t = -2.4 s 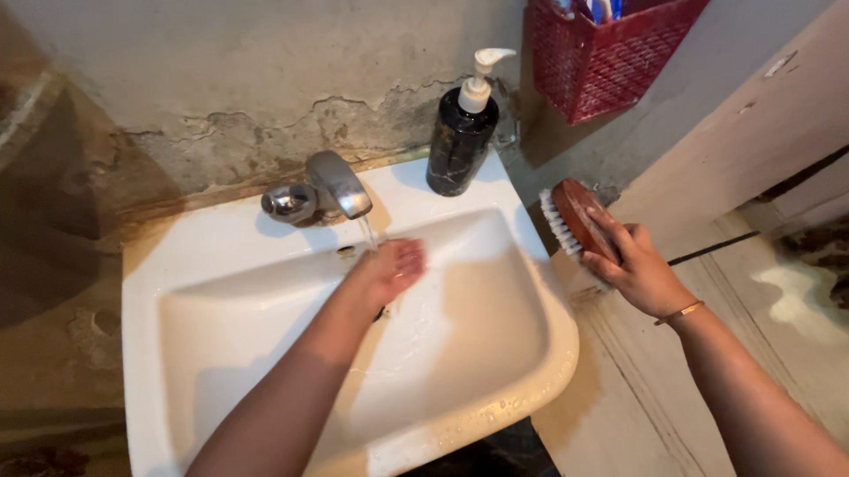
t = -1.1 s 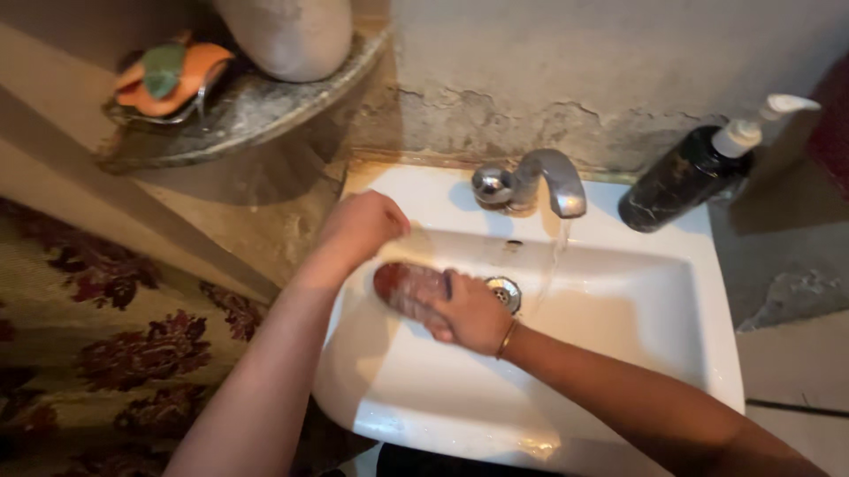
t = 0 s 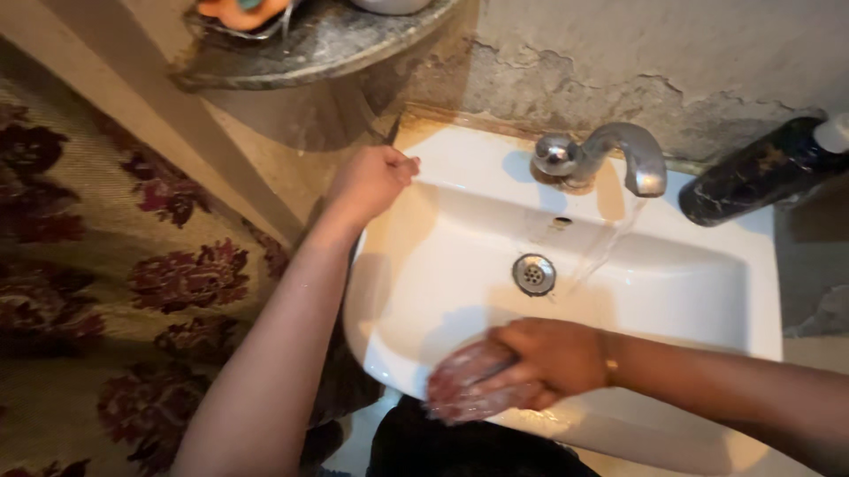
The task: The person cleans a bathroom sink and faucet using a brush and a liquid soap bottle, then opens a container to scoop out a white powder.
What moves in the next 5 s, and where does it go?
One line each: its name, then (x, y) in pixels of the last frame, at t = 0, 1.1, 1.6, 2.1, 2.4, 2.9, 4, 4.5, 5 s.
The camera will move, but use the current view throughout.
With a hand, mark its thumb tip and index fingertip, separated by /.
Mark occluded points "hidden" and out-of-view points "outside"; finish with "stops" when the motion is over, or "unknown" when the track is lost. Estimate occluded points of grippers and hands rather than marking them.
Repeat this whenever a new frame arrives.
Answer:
brown scrub brush: (478, 380) (623, 350) (631, 352) (606, 327) stops
left hand: (418, 167)/(410, 177) (424, 154)/(417, 166) (583, 259)/(595, 268) (576, 224)/(592, 230) (480, 182)/(495, 175) (475, 192)/(480, 186) (390, 197)/(390, 183) (366, 281)/(354, 261) (527, 344)/(522, 348)
right hand: (530, 411)/(480, 359) (635, 392)/(613, 339) (635, 391)/(609, 333) (612, 242)/(591, 239) (511, 193)/(485, 186) (574, 218)/(567, 221) (572, 202)/(556, 200) (598, 215)/(594, 215) (568, 268)/(550, 268)

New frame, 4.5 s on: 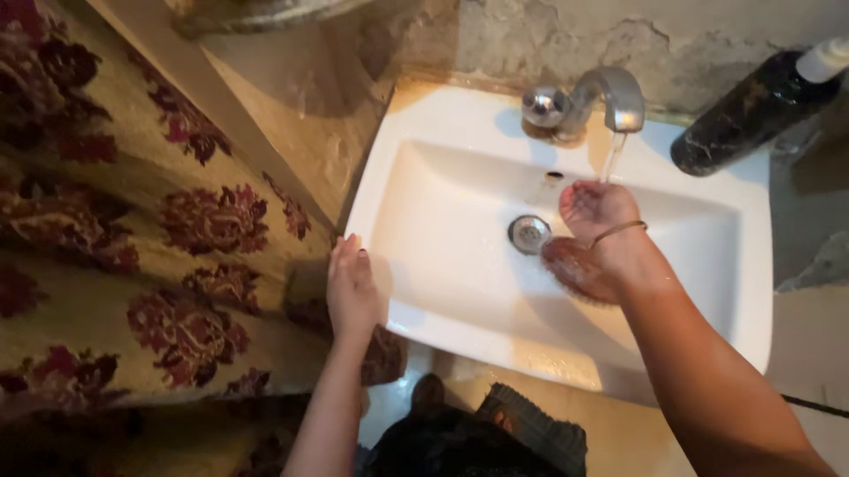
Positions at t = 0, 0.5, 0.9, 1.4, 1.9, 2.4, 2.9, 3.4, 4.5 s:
brown scrub brush: (580, 269) (580, 269) (580, 269) (583, 277) (544, 271) (487, 358) (760, 326) (744, 378) (747, 272)
left hand: (365, 250)/(354, 234) (523, 304)/(519, 309) (539, 266)/(543, 258) (597, 215)/(563, 232) (489, 206)/(470, 212) (492, 196)/(477, 198) (549, 227)/(534, 234) (618, 186)/(603, 206) (567, 232)/(576, 244)
right hand: (589, 182)/(584, 182) (556, 227)/(540, 230) (578, 197)/(562, 196) (578, 317)/(571, 258) (548, 306)/(510, 269) (514, 393)/(461, 380) (777, 367)/(714, 320) (728, 421)/(702, 348) (743, 326)/(710, 267)

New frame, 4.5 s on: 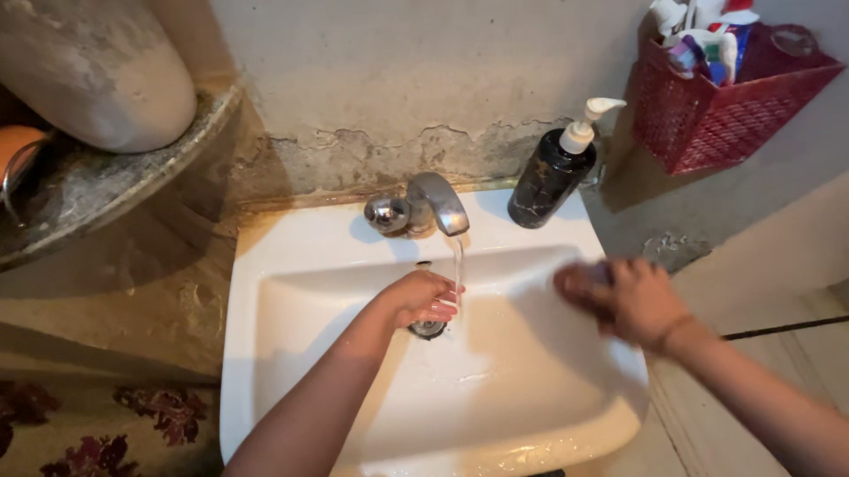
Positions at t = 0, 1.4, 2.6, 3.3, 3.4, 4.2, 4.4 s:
brown scrub brush: (593, 290) (472, 215) (480, 231) (476, 224) (466, 203) (435, 269) (434, 313)
left hand: (449, 286)/(461, 293) (448, 283)/(456, 289) (445, 266)/(451, 276) (459, 341)/(436, 357) (455, 348)/(447, 352) (395, 205)/(372, 199) (401, 204)/(381, 196)
right hand: (608, 332)/(570, 287) (454, 239)/(458, 199) (462, 273)/(466, 232) (456, 259)/(465, 220) (446, 243)/(453, 191) (439, 307)/(423, 257) (442, 349)/(422, 298)

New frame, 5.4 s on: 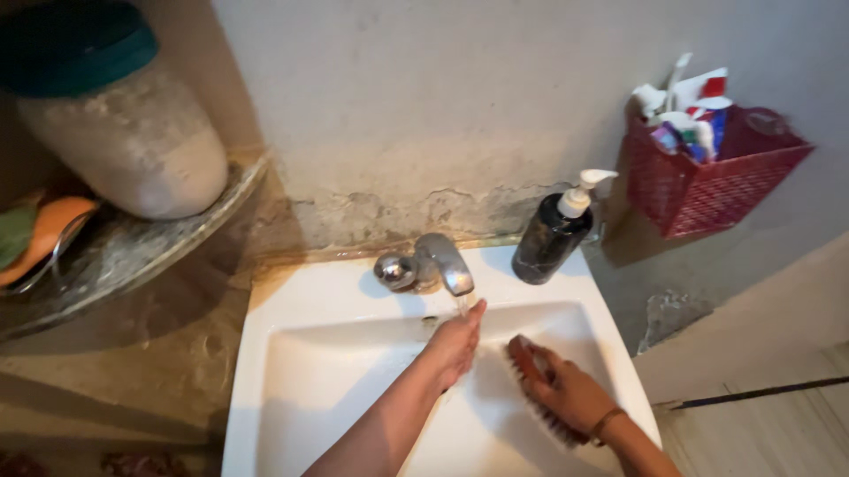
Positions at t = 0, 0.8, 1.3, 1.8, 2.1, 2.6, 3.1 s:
brown scrub brush: (544, 384) (425, 387) stops
left hand: (484, 309)/(474, 333) (347, 338)/(354, 340) (344, 350)/(346, 353) (335, 372)/(335, 376) (308, 426)/(301, 432) (334, 459)/(329, 452) (518, 427)/(520, 424)
right hand: (527, 389)/(531, 343) (375, 357)/(369, 351) (563, 328)/(557, 315) (533, 419)/(523, 414) (541, 423)/(532, 419) (549, 433)/(541, 429) (560, 418)/(553, 415)

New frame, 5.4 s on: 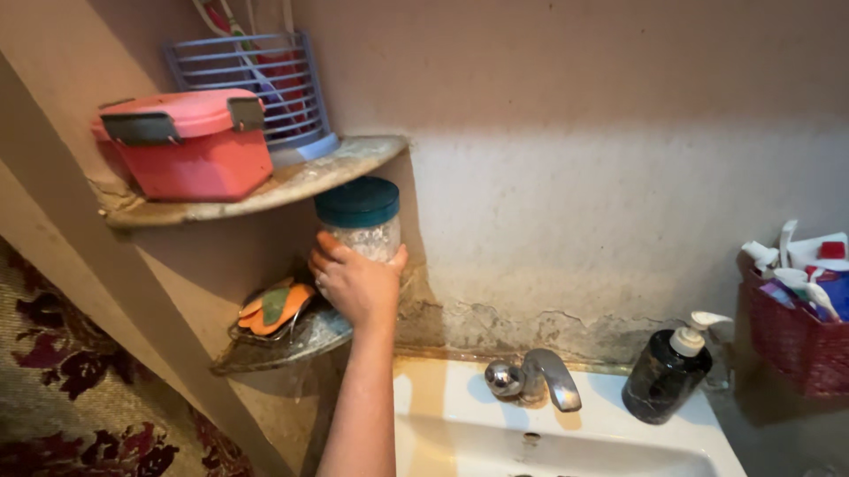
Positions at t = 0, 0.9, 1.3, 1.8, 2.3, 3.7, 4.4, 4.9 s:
clear plastic powder jar: (362, 242) outside outside outside outside outside outside outside
teal jar lid: (357, 201) (534, 474) outside outside outside outside stops
white plastic spoon: hidden hidden hidden outside outside outside (530, 428) (470, 329)
left hand: (404, 249)/(315, 234) outside/(473, 447) outside outside/(477, 469) outside outside outside outside
right hand: outside outside/(556, 411) outside/(534, 449) outside/(594, 454) outside outside (586, 417)/(576, 423) (492, 321)/(486, 321)

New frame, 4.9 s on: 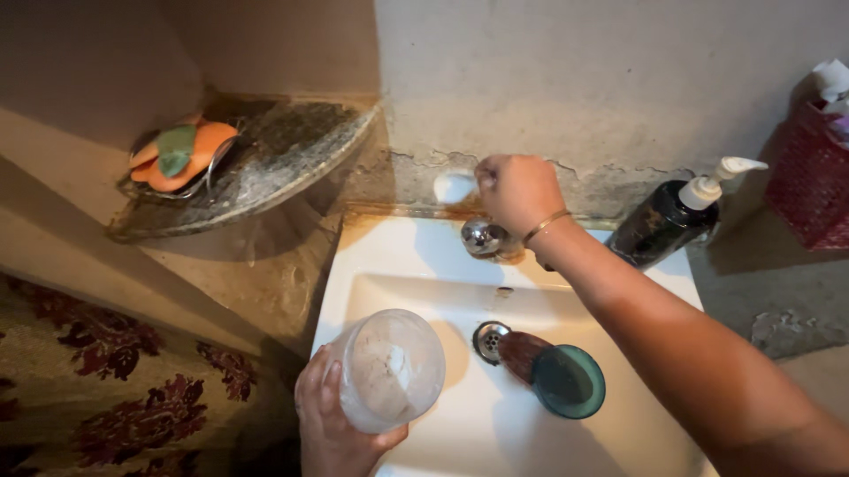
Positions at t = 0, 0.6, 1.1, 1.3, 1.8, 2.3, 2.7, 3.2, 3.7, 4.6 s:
clear plastic powder jar: (387, 371) (370, 350) (394, 360) (420, 367) (448, 369) (432, 363) (359, 306) (392, 325) (474, 371) (481, 369)
white plastic spoon: (460, 186) (451, 287) (457, 364) (440, 370) (463, 395) (500, 335) (471, 336) (542, 315) (494, 376) (633, 223)
left hand: (394, 409)/(334, 362) (389, 396)/(315, 345) (415, 412)/(352, 355) (436, 419)/(386, 361) (453, 431)/(433, 360) (433, 419)/(399, 349) (388, 354)/(306, 306) (399, 370)/(348, 319) (471, 437)/(456, 357) (471, 419)/(450, 348)
right hand: (488, 176)/(479, 176) (488, 284)/(471, 274) (532, 364)/(502, 350) (492, 398)/(453, 367) (500, 414)/(472, 403) (554, 319)/(538, 325) (517, 340)/(505, 338) (619, 332)/(604, 314) (518, 395)/(503, 383) (667, 258)/(653, 237)

